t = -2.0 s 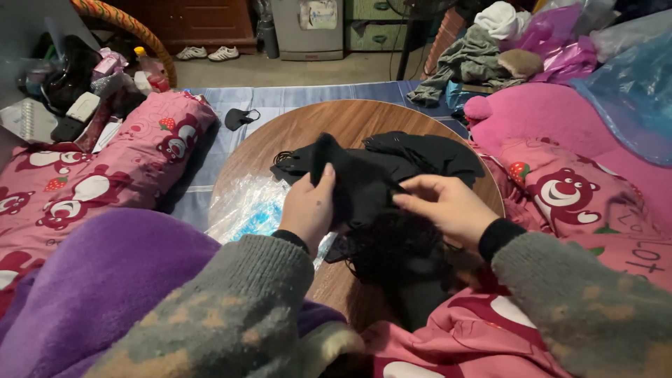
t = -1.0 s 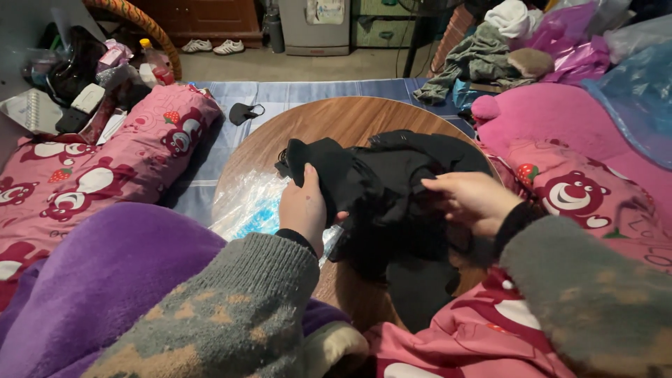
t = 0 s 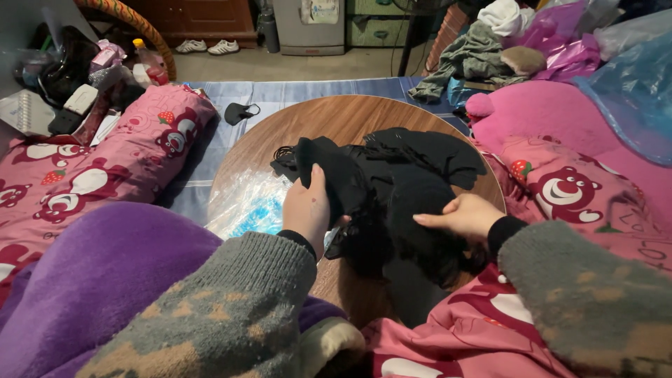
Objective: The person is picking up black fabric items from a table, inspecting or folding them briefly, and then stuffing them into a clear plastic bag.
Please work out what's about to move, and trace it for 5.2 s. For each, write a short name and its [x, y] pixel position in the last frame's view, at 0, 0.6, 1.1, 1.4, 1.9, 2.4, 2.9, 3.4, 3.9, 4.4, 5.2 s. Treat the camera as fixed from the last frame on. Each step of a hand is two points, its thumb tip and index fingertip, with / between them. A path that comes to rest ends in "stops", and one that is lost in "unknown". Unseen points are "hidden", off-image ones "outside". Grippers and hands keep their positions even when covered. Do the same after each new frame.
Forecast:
stack of black face masks: [334, 178] [336, 178] [339, 177] [349, 181] [386, 199] [388, 201] [378, 199] [349, 177] [343, 177] [355, 188] [379, 194]
black face mask: [420, 208] [411, 208] [421, 175] [403, 176] [395, 197] [395, 199] hidden hidden hidden hidden hidden
black face mask: hidden hidden hidden hidden hidden hidden hidden [413, 206] [415, 201] [419, 150] [383, 188]
left hand: [318, 163]/[328, 178] [318, 166]/[334, 183] [323, 160]/[337, 178] [359, 158]/[369, 179] [389, 173]/[398, 193] [391, 189]/[397, 199] [392, 188]/[386, 206] [349, 163]/[350, 178] [338, 168]/[341, 184] [351, 166]/[360, 189] [383, 162]/[397, 185]
right hand: [419, 223]/[446, 219] [425, 189]/[431, 186] [446, 145]/[455, 144] [415, 142]/[421, 136] [393, 166]/[398, 156] [393, 163]/[399, 151] [385, 194]/[383, 164] [424, 188]/[441, 176] [415, 198]/[432, 185] [436, 137]/[445, 127] [391, 178]/[399, 164]

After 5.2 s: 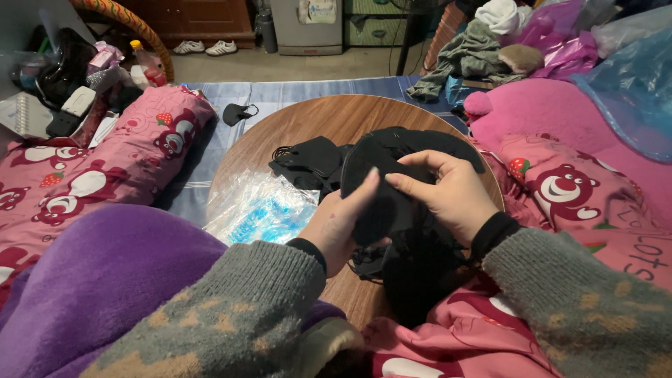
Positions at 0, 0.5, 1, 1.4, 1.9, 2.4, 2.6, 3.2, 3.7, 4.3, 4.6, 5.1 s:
stack of black face masks: [378, 194] [378, 194] [376, 196] [358, 183] [340, 181] [345, 185] stops
black face mask: hidden hidden hidden hidden [425, 207] [425, 207] [425, 207] [425, 207] [425, 207] [426, 206] [425, 203] [412, 177]
left hand: [382, 163]/[396, 186] [382, 184]/[388, 198] [394, 180]/[391, 202] [349, 169]/[353, 186] [335, 166]/[340, 184] [340, 169]/[344, 187] [342, 170]/[343, 187] [345, 172]/[344, 190] [346, 174]/[344, 193] [345, 175]/[344, 195] [345, 173]/[345, 195] [349, 165]/[347, 186]
right hand: [390, 179]/[397, 164] [387, 180]/[396, 145] [382, 186]/[382, 151] [410, 194]/[408, 178] [427, 213]/[452, 193] [425, 214]/[454, 194] [427, 217]/[454, 199] [427, 216]/[448, 197] [425, 220]/[446, 194] [427, 220]/[452, 195] [440, 192]/[452, 182] [426, 151]/[431, 151]

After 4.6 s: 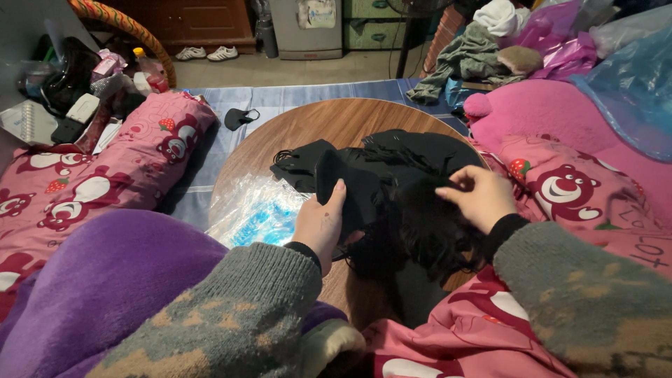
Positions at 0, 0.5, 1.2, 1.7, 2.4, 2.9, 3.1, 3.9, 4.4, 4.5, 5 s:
stack of black face masks: [350, 190] [346, 188] [350, 190] [384, 201] [389, 202] [382, 203] [383, 203] [360, 185] [358, 187] stops
black face mask: [425, 205] [411, 178] [400, 171] [391, 195] [393, 200] hidden hidden hidden hidden hidden hidden
left hand: [345, 175]/[345, 197] [348, 167]/[347, 188] [327, 147]/[355, 182] [338, 139]/[373, 180] [387, 181]/[397, 203] [396, 185]/[394, 211] [397, 203]/[387, 225] [351, 158]/[356, 183] [353, 162]/[350, 184] [355, 162]/[351, 184] [362, 172]/[356, 194]
right hand: [440, 193]/[452, 183] [425, 153]/[430, 153] [422, 148]/[422, 147] [395, 173]/[399, 159] [399, 172]/[395, 158] [391, 176]/[385, 166] [380, 176]/[373, 144] [413, 195]/[413, 175] [434, 220]/[454, 196] [433, 220]/[455, 197] [435, 228]/[458, 205]

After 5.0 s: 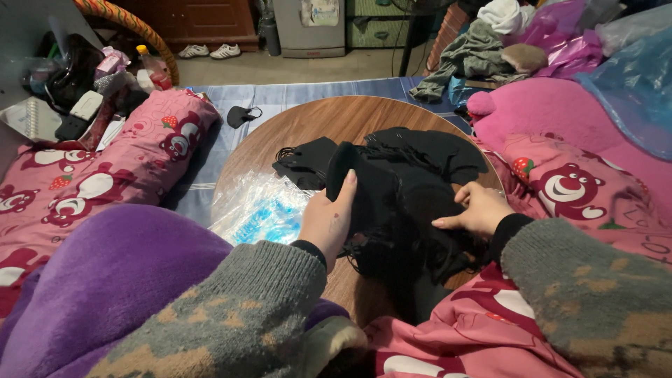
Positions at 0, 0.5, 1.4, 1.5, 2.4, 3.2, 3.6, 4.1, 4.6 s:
stack of black face masks: [362, 189] [360, 190] [398, 209] [400, 210] [397, 209] [388, 211] [377, 187] [336, 182] [339, 185]
black face mask: [430, 208] [433, 170] [405, 202] [406, 204] [403, 207] hidden hidden hidden hidden
left hand: [364, 170]/[358, 191] [362, 167]/[359, 191] [359, 148]/[388, 193] [360, 152]/[390, 198] [401, 193]/[402, 215] [402, 205]/[395, 223] [379, 162]/[379, 187] [324, 163]/[327, 189] [333, 161]/[334, 188]
right hand: [437, 226]/[460, 204] [455, 143]/[476, 137] [398, 157]/[407, 163] [398, 157]/[406, 164] [397, 153]/[402, 153] [376, 178]/[366, 166] [392, 204]/[389, 172] [425, 200]/[441, 181] [429, 220]/[454, 198]

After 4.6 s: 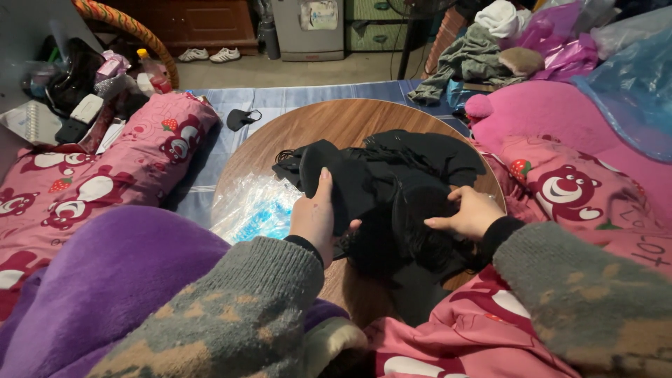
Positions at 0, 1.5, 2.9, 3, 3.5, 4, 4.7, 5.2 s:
stack of black face masks: [338, 186] [340, 186] [384, 201] [386, 202] [387, 203] [380, 203] [366, 187] [353, 189]
black face mask: [424, 212] [422, 195] [390, 197] [391, 197] [391, 200] hidden hidden hidden
left hand: [333, 162]/[333, 189] [335, 164]/[339, 193] [332, 141]/[382, 186] [354, 144]/[389, 185] [394, 181]/[394, 198] [396, 182]/[389, 204] [368, 164]/[367, 183] [355, 168]/[351, 189]
right hand: [428, 221]/[452, 199] [427, 185]/[449, 174] [398, 172]/[402, 163] [398, 171]/[401, 164] [391, 164]/[391, 152] [386, 182]/[384, 168] [415, 201]/[417, 173] [432, 223]/[450, 194]

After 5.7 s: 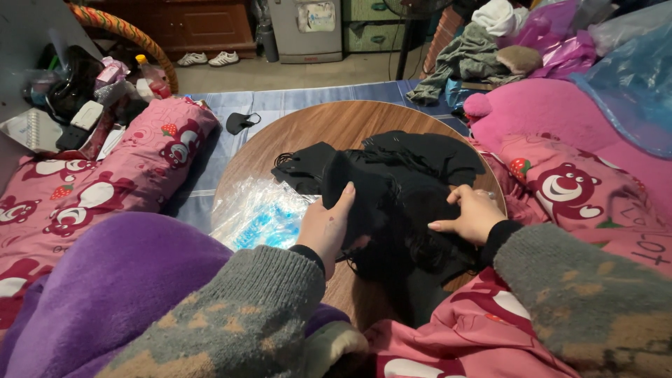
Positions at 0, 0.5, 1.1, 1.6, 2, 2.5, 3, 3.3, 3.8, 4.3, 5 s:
stack of black face masks: [355, 196] [353, 195] [352, 192] [386, 204] [385, 202] [379, 203] [388, 215] [380, 198] [351, 191] [353, 192] [355, 194]
black face mask: [430, 213] [429, 207] [405, 174] [393, 198] [391, 200] hidden hidden hidden hidden hidden hidden
left hand: [361, 175]/[354, 195] [357, 175]/[348, 197] [355, 163]/[360, 190] [342, 147]/[389, 186] [392, 191]/[392, 205] [389, 192]/[385, 210] [400, 219]/[390, 232] [385, 182]/[383, 208] [348, 167]/[348, 192] stops
right hand: [431, 226]/[450, 202] [435, 211]/[453, 185] [417, 142]/[412, 139] [397, 172]/[398, 167] [394, 177]/[397, 170] [383, 180]/[380, 163] [378, 183]/[366, 170] [389, 194]/[387, 168] [427, 194]/[437, 185] [461, 241]/[481, 235] [446, 212]/[459, 211]

